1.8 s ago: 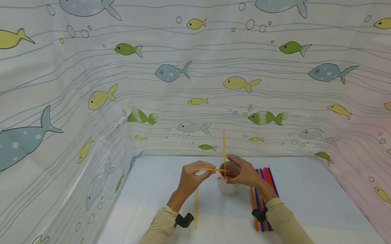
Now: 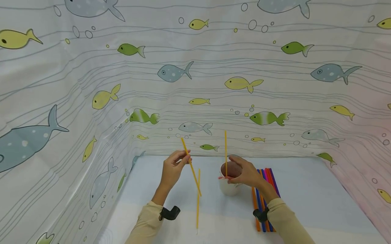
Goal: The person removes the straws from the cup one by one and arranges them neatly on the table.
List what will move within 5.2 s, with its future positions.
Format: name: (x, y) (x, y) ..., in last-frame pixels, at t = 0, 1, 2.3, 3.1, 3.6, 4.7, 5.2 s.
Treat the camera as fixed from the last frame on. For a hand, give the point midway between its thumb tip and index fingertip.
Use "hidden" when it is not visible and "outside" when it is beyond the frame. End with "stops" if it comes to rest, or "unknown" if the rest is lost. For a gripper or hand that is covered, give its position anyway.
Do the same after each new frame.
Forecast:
yellow wrapped straw: (191, 167) (191, 188) (191, 198) (194, 201) stops
left hand: (186, 156) (187, 172) (188, 182) (187, 182) (191, 177) (218, 179) (221, 179)

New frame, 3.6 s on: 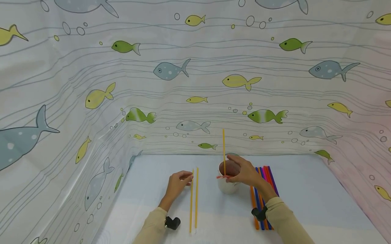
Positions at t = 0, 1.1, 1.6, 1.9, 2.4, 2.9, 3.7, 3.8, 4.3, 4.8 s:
red wrapped straw: (221, 177) (221, 177) (221, 177) (221, 177) (220, 173) (212, 165) (194, 155) (191, 157) (187, 165) (186, 178)
left hand: (189, 176) (216, 179) (219, 178) (219, 178) (215, 173) (209, 167) (187, 156) (185, 156) (180, 155) (180, 161)

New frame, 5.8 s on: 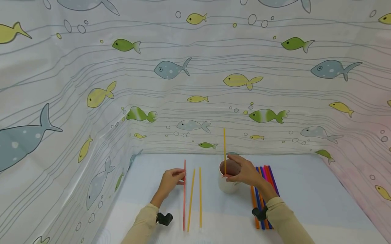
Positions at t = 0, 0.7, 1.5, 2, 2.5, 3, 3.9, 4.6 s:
left hand: (182, 173) (183, 179) (181, 178) (181, 186) (185, 187) (193, 175) (219, 175) (223, 177)

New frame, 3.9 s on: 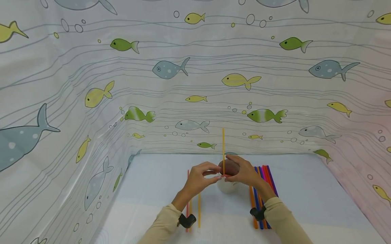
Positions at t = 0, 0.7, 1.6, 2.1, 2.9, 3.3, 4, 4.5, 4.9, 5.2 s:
red wrapped straw: (224, 176) (224, 176) (222, 170) (215, 163) (194, 162) (190, 172) (181, 189) (182, 197) stops
left hand: (217, 175) (221, 177) (216, 170) (207, 162) (187, 155) (184, 158) (178, 169) (178, 176) stops

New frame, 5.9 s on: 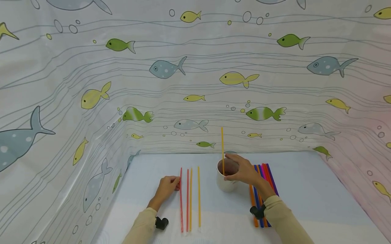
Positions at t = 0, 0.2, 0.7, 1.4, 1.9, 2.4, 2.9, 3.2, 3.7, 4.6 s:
yellow straw: (223, 152) (223, 152) (223, 152) (223, 152) (223, 152) (223, 152) (223, 152) (223, 152) (222, 147) (204, 132)
left hand: (177, 180) (176, 181) (177, 179) (189, 168) (208, 155) (217, 152) (221, 152) (220, 152) (219, 146) (200, 128)

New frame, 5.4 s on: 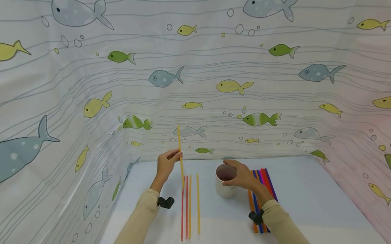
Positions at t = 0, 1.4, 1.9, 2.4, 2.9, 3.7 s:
yellow straw: (181, 159) (177, 187) (178, 197) (178, 199) (178, 201) (181, 202)
left hand: (177, 152) (173, 180) (174, 188) (175, 191) stops

